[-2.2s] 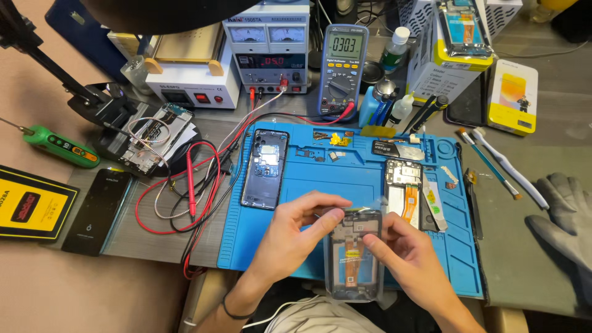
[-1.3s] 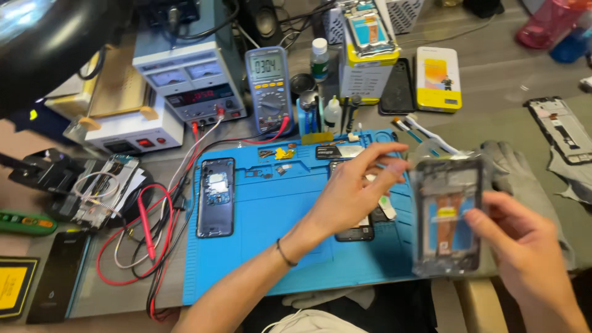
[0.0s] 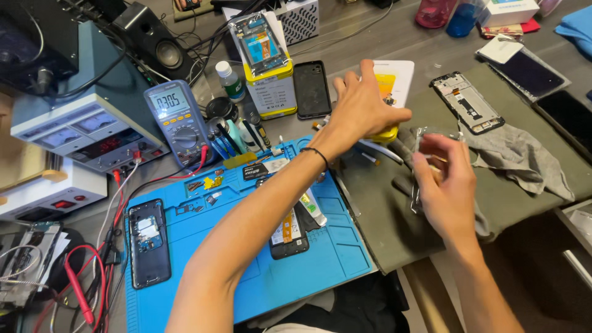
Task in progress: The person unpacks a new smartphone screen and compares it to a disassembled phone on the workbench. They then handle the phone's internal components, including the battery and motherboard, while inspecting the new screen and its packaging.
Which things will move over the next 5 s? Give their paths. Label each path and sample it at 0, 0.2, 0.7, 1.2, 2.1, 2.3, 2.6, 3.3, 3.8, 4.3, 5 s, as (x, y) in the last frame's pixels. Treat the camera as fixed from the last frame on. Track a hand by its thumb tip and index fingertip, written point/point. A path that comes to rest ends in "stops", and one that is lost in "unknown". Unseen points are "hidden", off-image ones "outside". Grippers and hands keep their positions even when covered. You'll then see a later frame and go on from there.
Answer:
replacement phone screen in clear plastic sleeve: (435, 168) (459, 175) (459, 175) (459, 175) (459, 175) (459, 175) (459, 175) (454, 173) (366, 220) (322, 221) (313, 215)
white and yellow printed box lid: (386, 97) (396, 115) (396, 121) (379, 132) (336, 174) (332, 188) (320, 197) (295, 217) (296, 211) (290, 215) (288, 215)
yellow-rimmed box tray: (383, 136) (392, 151) (389, 161) (389, 156) (379, 181) (369, 190) (350, 204) (329, 223) (326, 222) (322, 224) (319, 221)
white repair kit card: hidden hidden hidden (389, 165) (378, 191) (368, 201) (349, 216) (329, 236) (328, 233) hidden hidden
black foam sheet with SUNLONG lettering: hidden hidden hidden (408, 119) (384, 139) (375, 145) (355, 158) (325, 177) (313, 178) hidden hidden
left hand: (408, 121)/(373, 82) (431, 137)/(382, 96) (417, 144)/(381, 103) (387, 153)/(359, 123) (320, 185)/(357, 178) (320, 201)/(355, 191) (322, 214)/(352, 201) (300, 241)/(344, 201) (310, 242)/(331, 216) (310, 245)/(334, 218) (304, 249)/(329, 217)
right hand: (419, 160)/(424, 145) (418, 144)/(410, 133) (409, 156)/(397, 141) (405, 195)/(390, 177) (410, 225)/(392, 202) (400, 238)/(400, 192) (383, 251)/(383, 206) (434, 195)/(461, 167) (357, 262)/(371, 220) (311, 257)/(325, 220) (304, 266)/(316, 218)

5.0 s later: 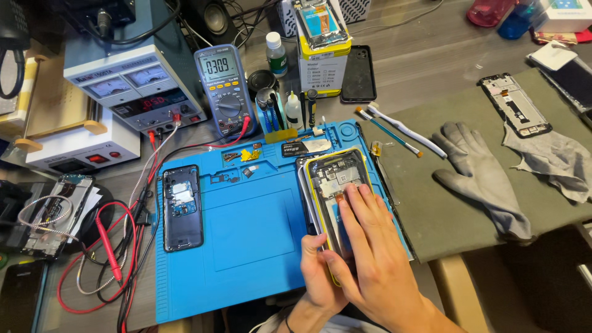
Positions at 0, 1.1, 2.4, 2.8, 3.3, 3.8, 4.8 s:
replacement phone screen in clear plastic sleeve: (341, 203) (418, 182) (409, 193) stops
white and yellow printed box lid: (307, 205) (285, 197) (288, 235) (288, 233) (294, 237) (287, 235) (262, 230)
yellow-rimmed box tray: (338, 213) (323, 207) (320, 246) (320, 244) (323, 248) (317, 245) (299, 236)
white repair kit card: hidden (324, 216) (311, 258) (311, 258) (297, 266) (298, 262) (468, 189)
black foam sheet with SUNLONG lettering: hidden (317, 158) (306, 197) (295, 199) (295, 210) (300, 220) (467, 150)
left hand: (323, 240)/(348, 209) (297, 220)/(330, 191) (294, 260)/(328, 238) (296, 260)/(328, 243) (302, 264)/(334, 247) (294, 262)/(324, 238) (272, 249)/(315, 226)
right hand: (328, 255)/(342, 207) (405, 211)/(428, 177) (320, 235)/(328, 216) (321, 233)/(322, 198) (322, 237)/(325, 215) (322, 237)/(325, 212) (486, 170)/(493, 166)

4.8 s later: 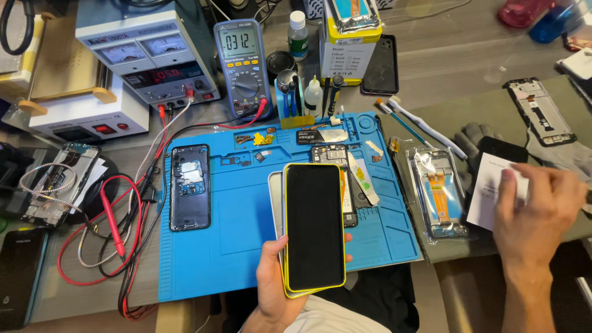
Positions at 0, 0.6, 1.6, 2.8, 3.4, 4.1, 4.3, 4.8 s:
replacement phone screen in clear plastic sleeve: (437, 193) (440, 182) (355, 254) (299, 223) (302, 234) (324, 249) stops
white and yellow printed box lid: (277, 217) (279, 220) (279, 223) (280, 229) (279, 228) (299, 239) stops
yellow-rimmed box tray: (314, 228) (315, 229) (310, 229) (311, 224) (315, 233) (337, 246) stops
left hand: (287, 238)/(330, 218) (288, 240)/(331, 222) (295, 255)/(324, 239) (297, 247)/(318, 221) (319, 254)/(324, 221) (334, 271)/(344, 243) stops
right hand: (511, 176)/(518, 173) (441, 203)/(454, 197) (384, 246)/(375, 222) (321, 244)/(332, 199) (322, 238)/(333, 221) (337, 201)/(336, 181) (335, 199)/(327, 185) (358, 203)/(324, 194)

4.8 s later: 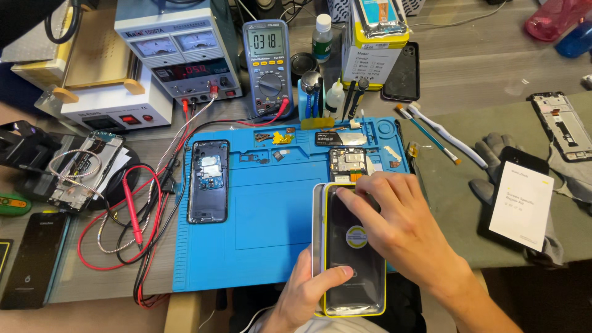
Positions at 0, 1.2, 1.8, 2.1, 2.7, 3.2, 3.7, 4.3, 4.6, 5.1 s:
replacement phone screen in clear plastic sleeve: (355, 250) (357, 253) (355, 251) (356, 251) (370, 256) (370, 258) (373, 261) (358, 244) (355, 241) (358, 238)
white and yellow printed box lid: (317, 240) (321, 241) (316, 241) (319, 238) (331, 243) (330, 245) (336, 246) (321, 232) stops
yellow-rimmed box tray: (354, 250) (356, 253) (354, 251) (355, 251) (366, 257) (367, 259) (370, 261) (357, 245) (355, 242) (357, 239)
white repair kit card: (522, 205) (522, 205) (522, 205) (522, 205) (522, 205) (522, 205) (522, 205) (522, 205) (528, 195) (432, 215)
black foam sheet with SUNLONG lettering: (524, 159) (524, 159) (524, 159) (524, 159) (524, 159) (524, 159) (524, 159) (524, 159) (529, 169) (465, 204)
left hand: (351, 272)/(363, 246) (354, 275)/(364, 245) (351, 273)/(361, 243) (351, 273)/(357, 252) (363, 279)/(361, 247) (361, 279)/(358, 250) (366, 283)/(369, 259) (356, 264)/(355, 240) (353, 261)/(353, 236) (356, 252)/(355, 231)
right hand: (378, 208)/(345, 196) (355, 201)/(355, 198) (361, 216)/(366, 198) (352, 220)/(356, 197) (375, 209)/(365, 201) (362, 221)/(357, 209) (362, 220)/(361, 207) (457, 190)/(476, 175) (511, 216)/(528, 212) (501, 223)/(497, 200)

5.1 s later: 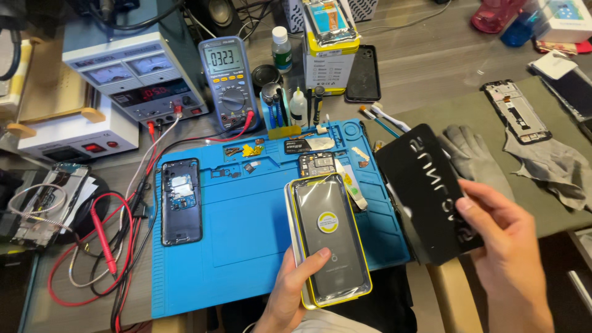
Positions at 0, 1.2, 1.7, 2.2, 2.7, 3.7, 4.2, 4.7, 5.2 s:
replacement phone screen in clear plastic sleeve: (330, 240) (307, 269) (295, 256) (297, 268) hidden hidden hidden hidden hidden
white and yellow printed box lid: (292, 236) (281, 235) (267, 234) (263, 234) (237, 232) (216, 238) (244, 203) (243, 239) (230, 244)
yellow-rimmed box tray: (330, 240) (304, 246) (289, 241) (286, 241) (260, 243) (231, 248) (231, 248) (231, 248) (273, 240)
white repair kit card: (400, 208) (320, 226) (299, 228) (280, 230) (263, 246) (265, 268) (265, 268) (277, 253) (287, 241)
black foam sheet with SUNLONG lettering: (429, 194) (295, 185) (316, 222) (305, 222) (284, 228) (275, 225) (214, 236) (235, 240) (227, 243)
left hand: (328, 254)/(329, 233) (304, 246)/(313, 229) (289, 242)/(299, 221) (293, 247)/(296, 232) (254, 240)/(264, 222) (184, 244)/(238, 214) (214, 249)/(257, 221) (227, 245)/(241, 217) (220, 241)/(236, 218)
right hand: (461, 209)/(457, 187) (320, 252)/(309, 241) (349, 229)/(360, 220) (339, 228)/(337, 217) (302, 238)/(304, 206) (294, 239)/(308, 243) (227, 287)/(231, 251) (248, 270)/(238, 240) (313, 267)/(316, 251)

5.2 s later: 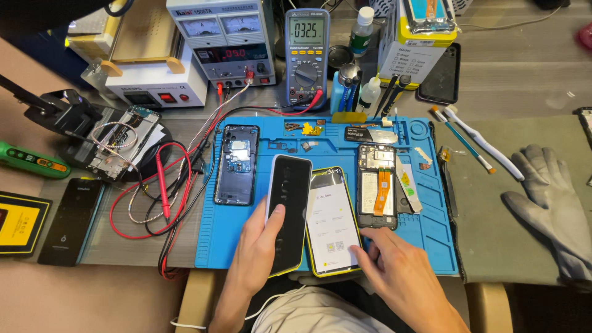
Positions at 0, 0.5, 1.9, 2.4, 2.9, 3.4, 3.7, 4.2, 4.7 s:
white and yellow printed box lid: (287, 216) (283, 216) (315, 213) (312, 213) (315, 212) (318, 206) (320, 204) (342, 195) (340, 191)
yellow-rimmed box tray: (332, 222) (333, 222) (338, 209) (337, 212) (329, 212) (325, 211) (334, 210) (343, 204) (339, 200)
white repair kit card: (332, 228) (331, 227) (331, 208) (328, 208) hidden hidden hidden hidden hidden
black foam sheet with SUNLONG lettering: (289, 215) (284, 215) (320, 200) (318, 201) (314, 193) hidden hidden hidden hidden
left hand: (281, 211)/(295, 193) (274, 210)/(274, 193) (316, 219)/(308, 181) (310, 215)/(305, 178) (316, 217)/(307, 179) (326, 217)/(308, 176) (338, 224)/(309, 176) (331, 206)/(341, 204) (305, 189)/(332, 191)
right hand: (356, 258)/(360, 244) (347, 253)/(358, 217) (341, 246)/(345, 208) (341, 247)/(343, 212) (329, 246)/(333, 207) (335, 248)/(331, 205) (331, 255)/(333, 204) (367, 226)/(368, 196) (355, 218)/(345, 191)

